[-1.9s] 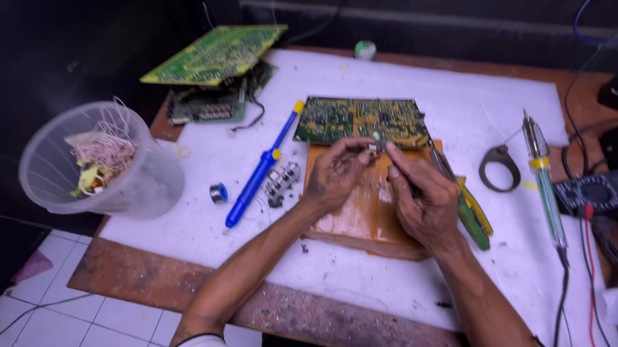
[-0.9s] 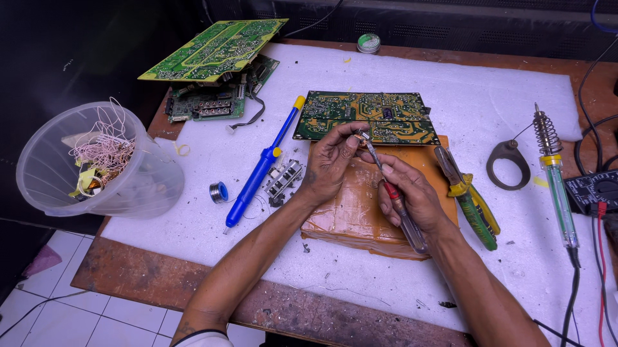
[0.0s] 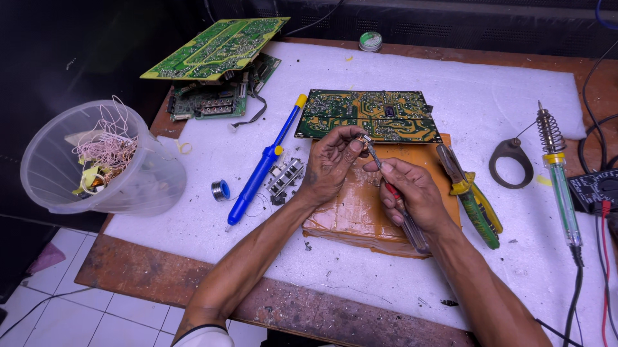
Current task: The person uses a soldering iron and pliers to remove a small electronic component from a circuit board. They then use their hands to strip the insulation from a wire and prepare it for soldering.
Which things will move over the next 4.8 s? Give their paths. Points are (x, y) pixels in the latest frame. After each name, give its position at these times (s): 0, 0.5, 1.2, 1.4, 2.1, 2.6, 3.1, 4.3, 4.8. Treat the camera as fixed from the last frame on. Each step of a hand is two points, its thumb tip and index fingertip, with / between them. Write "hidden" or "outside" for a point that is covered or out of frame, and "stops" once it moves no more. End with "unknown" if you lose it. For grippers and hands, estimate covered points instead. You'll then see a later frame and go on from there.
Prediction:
small black component with copper coil: (364, 141) (364, 140) (371, 147) (374, 145) (376, 152) (374, 148) (374, 161) (368, 161) (387, 180)
screwdriver with red and clear handle: (397, 199) (396, 199) (396, 192) (408, 186) (408, 181) (419, 172) (473, 179) stops
pliers with green and yellow handles: (467, 192) (467, 192) (467, 192) (467, 192) (467, 192) (467, 192) (457, 199) (441, 215) (501, 210)
left hand: (357, 142)/(363, 131) (359, 143)/(363, 132) (366, 147)/(369, 135) (369, 147)/(371, 135) (378, 158)/(369, 146) (375, 158)/(366, 149) (377, 170)/(371, 145) (370, 165)/(374, 153) (387, 187)/(390, 160)
right hand: (386, 167)/(369, 167) (383, 166)/(368, 167) (382, 162)/(374, 155) (402, 154)/(395, 141) (383, 161)/(386, 147) (394, 169)/(408, 157) (450, 191)/(477, 180) (448, 214)/(478, 205) (497, 212)/(524, 217)

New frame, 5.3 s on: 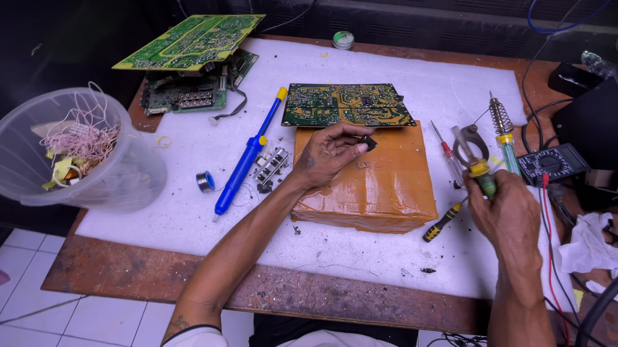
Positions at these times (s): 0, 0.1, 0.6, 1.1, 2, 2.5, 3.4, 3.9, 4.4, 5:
small black component with copper coil: (367, 144) (366, 142) (369, 143) (353, 127) (346, 130) (356, 142) (365, 149) (341, 112) hidden hidden
pliers with green and yellow handles: (479, 170) (489, 167) (508, 112) (416, 165) (409, 159) (395, 176) (400, 189) (388, 187) (411, 97) (443, 200)
green and orange circuit board: (347, 104) (347, 104) (347, 104) (347, 104) (347, 104) (347, 104) (347, 104) (347, 104) (348, 106) (354, 195)
left hand: (365, 149)/(369, 132) (364, 145)/(370, 135) (367, 146)/(372, 132) (346, 124)/(356, 110) (350, 132)/(364, 127) (363, 151)/(360, 139) (368, 150)/(374, 152) (332, 108)/(351, 113) (296, 89)/(288, 95) (287, 190)/(288, 180)
right hand: (468, 180)/(491, 190) (476, 171)/(502, 191) (488, 109)/(491, 102) (414, 180)/(431, 174) (411, 174)/(419, 177) (401, 196)/(400, 190) (407, 212)/(407, 204) (392, 208)/(391, 205) (407, 116)/(412, 112) (436, 224)/(443, 202)

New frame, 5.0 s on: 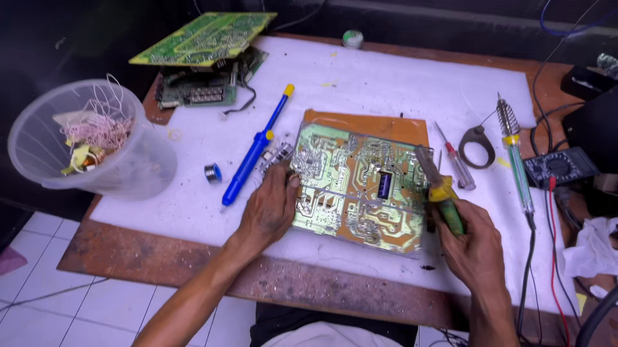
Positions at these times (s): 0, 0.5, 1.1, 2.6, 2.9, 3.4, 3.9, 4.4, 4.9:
small black component with copper coil: hidden hidden (347, 120) (346, 116) (334, 107) (321, 100) (325, 103) (326, 102) (327, 95)
pliers with green and yellow handles: (441, 192) (432, 174) (426, 116) (374, 130) (373, 126) (379, 122) (371, 132) (374, 137) (379, 131)
left hand: (293, 180)/(294, 171) (353, 169)/(350, 169) (341, 120)/(351, 114) (341, 117)/(343, 107) (331, 111)/(332, 101) (315, 103)/(318, 94) (323, 107)/(327, 98) (323, 106)/(328, 95) (321, 100)/(324, 81)
right hand: (437, 220)/(446, 199) (426, 195)/(436, 189) (414, 141)/(426, 130) (376, 157)/(395, 132) (391, 154)/(396, 140) (380, 147)/(396, 153) (370, 151)/(387, 160) (372, 162)/(390, 169) (376, 151)/(391, 161)

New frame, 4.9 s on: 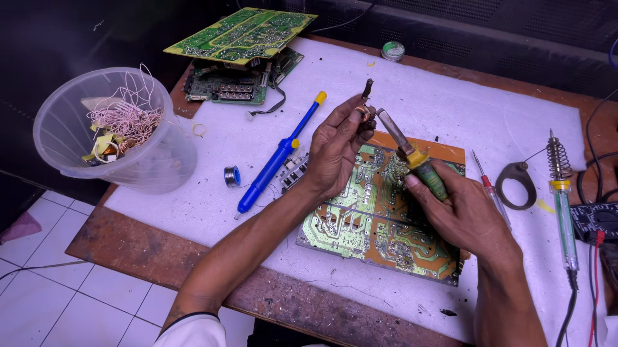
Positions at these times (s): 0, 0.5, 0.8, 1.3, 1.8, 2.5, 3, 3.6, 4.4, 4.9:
small black component with copper coil: (364, 113) (365, 112) (369, 118) (363, 115) (363, 111) (366, 114) (371, 119) (373, 119) (365, 120) (372, 122)
left hand: (357, 118)/(362, 98) (357, 118)/(364, 104) (365, 126)/(366, 115) (357, 119)/(367, 110) (353, 116)/(359, 100) (364, 121)/(361, 107) (373, 127)/(368, 114) (378, 126)/(366, 108) (362, 127)/(359, 110) (373, 134)/(362, 119)
right hand: (411, 181)/(426, 194) (405, 180)/(416, 191) (406, 181)/(419, 193) (404, 184)/(397, 186) (406, 183)/(401, 180) (399, 179)/(409, 187) (405, 194)/(409, 196) (396, 186)/(404, 187) (416, 189)/(418, 193) (415, 193)/(412, 188)

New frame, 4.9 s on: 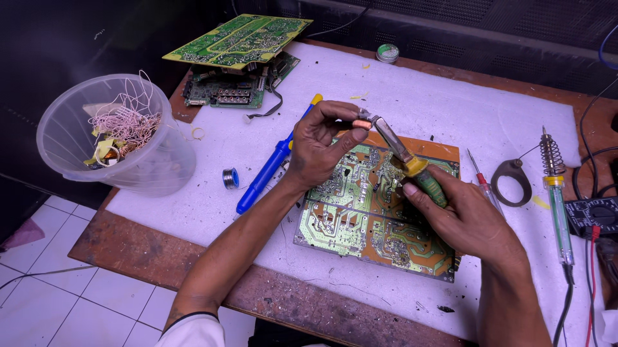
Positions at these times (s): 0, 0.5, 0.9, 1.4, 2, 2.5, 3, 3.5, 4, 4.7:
small black component with copper coil: (363, 121) (364, 127) (366, 128) (358, 122) (350, 115) (376, 127) (364, 130) (375, 135) (382, 133) (380, 135)
pliers with green and yellow handles: (414, 167) (417, 168) (415, 167) (408, 164) (415, 167) (399, 173) stops
screwdriver with black and yellow handle: hidden hidden hidden hidden hidden hidden (468, 228) (467, 233) (405, 188) (406, 190)
left hand: (364, 133)/(353, 119) (362, 140)/(361, 136) (364, 139)/(363, 137) (358, 129)/(350, 117) (338, 109)/(356, 106) (363, 127)/(379, 125) (358, 126)/(373, 122) (367, 133)/(385, 130) (371, 132)/(383, 123) (376, 138)/(383, 126)
right hand: (407, 190)/(405, 185) (410, 192)/(414, 194) (411, 189)/(433, 202) (403, 188)/(403, 193) (420, 197)/(423, 173) (402, 191)/(407, 176) (516, 176)/(515, 171) (463, 216)/(469, 206) (406, 195)/(394, 163) (410, 194)/(398, 166)

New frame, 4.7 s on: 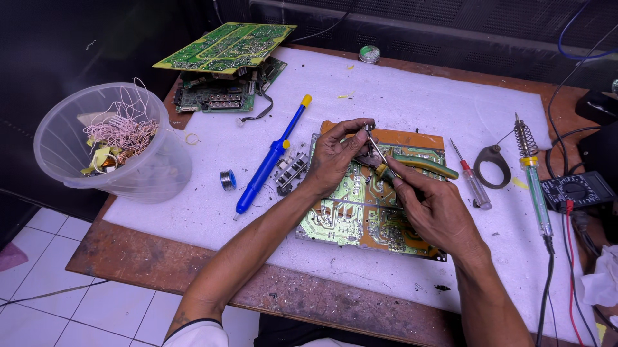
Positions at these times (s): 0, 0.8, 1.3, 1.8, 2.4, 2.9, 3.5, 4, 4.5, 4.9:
small black component with copper coil: (368, 128) (380, 144) (376, 136) (379, 141) (373, 149) (377, 145) (379, 146) (360, 136) (348, 126) (354, 119)
pliers with green and yellow handles: (394, 164) (394, 164) (394, 164) (394, 164) (394, 164) (394, 164) (394, 164) (394, 164) (391, 160) (407, 136)
screwdriver with black and yellow handle: (396, 175) (426, 201) (405, 202) (400, 213) (411, 177) (414, 175) (418, 167) (415, 160) (408, 154) (411, 169)
left hand: (364, 131)/(369, 119) (378, 146)/(383, 130) (373, 142)/(370, 127) (374, 149)/(375, 136) (376, 157)/(371, 136) (374, 149)/(371, 117) (376, 146)/(378, 136) (353, 129)/(358, 130) (338, 116)/(351, 126) (356, 132)/(350, 120)
right hand: (400, 180)/(387, 155) (412, 180)/(393, 158) (393, 169)/(385, 139) (396, 168)/(390, 137) (385, 154)/(392, 141) (394, 144)/(391, 146) (398, 140)/(393, 136) (405, 160)/(407, 132) (389, 175)/(404, 170) (420, 147)/(421, 151)

